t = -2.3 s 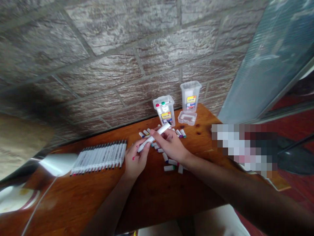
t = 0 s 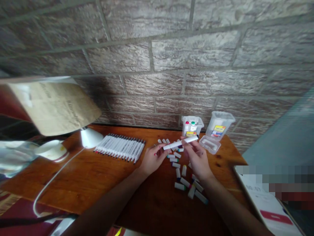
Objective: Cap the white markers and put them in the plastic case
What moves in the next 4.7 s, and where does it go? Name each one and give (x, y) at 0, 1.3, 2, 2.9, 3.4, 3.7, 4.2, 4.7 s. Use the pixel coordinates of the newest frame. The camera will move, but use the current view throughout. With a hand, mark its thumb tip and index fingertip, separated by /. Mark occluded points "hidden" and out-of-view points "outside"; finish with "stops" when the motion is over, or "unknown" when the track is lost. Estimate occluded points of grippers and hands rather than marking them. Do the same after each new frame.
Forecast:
white marker with black-ended caps: (180, 143) (183, 146) (181, 148) (182, 148) (163, 142) (168, 145) (199, 130) (216, 97)
left hand: (169, 151)/(169, 148) (170, 152)/(170, 147) (170, 154)/(171, 148) (171, 156)/(172, 151) (160, 139)/(159, 142) (167, 149)/(168, 152) (169, 153)/(167, 161) (169, 153)/(165, 162)
right hand: (183, 141)/(181, 139) (181, 142)/(180, 143) (177, 145)/(177, 145) (180, 143)/(177, 150) (172, 149)/(173, 150) (168, 156)/(167, 155) (193, 135)/(196, 130) (205, 98)/(211, 93)

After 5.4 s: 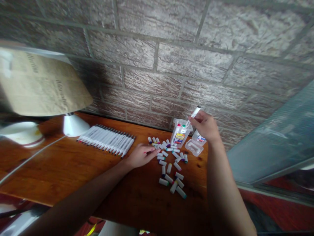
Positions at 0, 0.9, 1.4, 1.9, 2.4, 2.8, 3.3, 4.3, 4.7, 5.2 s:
white marker with black-ended caps: (192, 118) (186, 131) hidden hidden hidden hidden hidden hidden hidden hidden
right hand: (189, 117)/(190, 119) (187, 124)/(185, 121) (184, 127)/(181, 126) (181, 125)/(181, 128) (184, 123)/(182, 123) (184, 123)/(182, 125) (182, 125)/(182, 127) (183, 125)/(182, 125) (179, 125)/(179, 125) (179, 125)/(178, 126)

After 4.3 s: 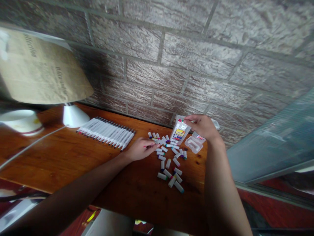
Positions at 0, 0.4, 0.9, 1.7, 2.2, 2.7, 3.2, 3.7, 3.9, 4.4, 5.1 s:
right hand: (184, 122)/(183, 122) (180, 122)/(180, 122) (180, 122)/(179, 123) (181, 121)/(179, 121) (180, 122)/(178, 123) (181, 121)/(179, 124) (180, 122)/(179, 124) (182, 128)/(180, 125) (182, 128)/(180, 126) (182, 128)/(180, 125) (180, 122)/(179, 126)

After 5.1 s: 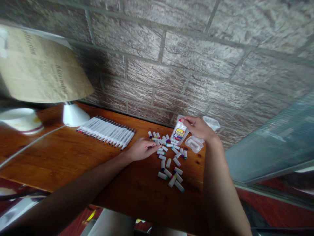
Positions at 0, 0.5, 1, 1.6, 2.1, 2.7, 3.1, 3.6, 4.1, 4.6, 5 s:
right hand: (181, 121)/(180, 126) (182, 120)/(181, 125) (181, 121)/(179, 124) (181, 120)/(180, 124) (180, 128)/(180, 121) (180, 128)/(179, 123) (181, 128)/(179, 123) (180, 124)/(181, 119) (178, 120)/(179, 118) (158, 144)/(159, 146) (162, 145)/(160, 145)

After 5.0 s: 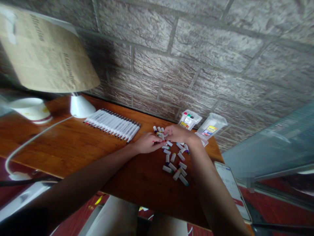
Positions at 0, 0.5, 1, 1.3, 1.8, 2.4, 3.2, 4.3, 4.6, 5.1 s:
uncapped white dual-tip marker: (134, 133) (134, 133) (134, 133) (132, 136) (141, 136) (153, 136) (168, 146) (169, 145) stops
left hand: (165, 144)/(157, 149) (165, 143)/(158, 147) (156, 133)/(154, 128) (157, 137)/(155, 130) (152, 136)/(149, 128) (159, 127)/(157, 133) (169, 136)/(167, 136) (167, 139)/(158, 151) (166, 138)/(159, 152) (169, 142)/(162, 153)

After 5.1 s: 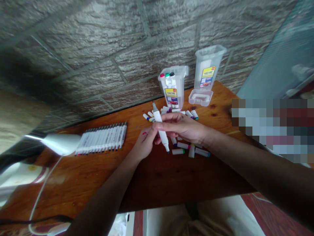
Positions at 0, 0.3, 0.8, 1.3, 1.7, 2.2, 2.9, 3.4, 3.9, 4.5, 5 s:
uncapped white dual-tip marker: (161, 128) (161, 127) (159, 130) (162, 130) (162, 132) (162, 136) (163, 136) (164, 132) (166, 127) (150, 126) (155, 129)
left hand: (160, 123)/(162, 139) (158, 124)/(161, 138) (152, 124)/(161, 141) (163, 140)/(168, 142) (160, 135)/(167, 144) (160, 141)/(162, 146) (162, 142)/(164, 145) (164, 133)/(164, 145) (165, 133)/(170, 125) (150, 118)/(152, 119) (155, 123)/(162, 120)
right hand: (155, 125)/(154, 130) (157, 127)/(153, 126) (160, 128)/(149, 125) (161, 126)/(157, 126) (161, 125)/(161, 127) (163, 129)/(155, 126) (162, 130)/(157, 130) (160, 124)/(163, 127) (158, 115)/(162, 115) (150, 138)/(153, 138) (151, 145)/(151, 142)

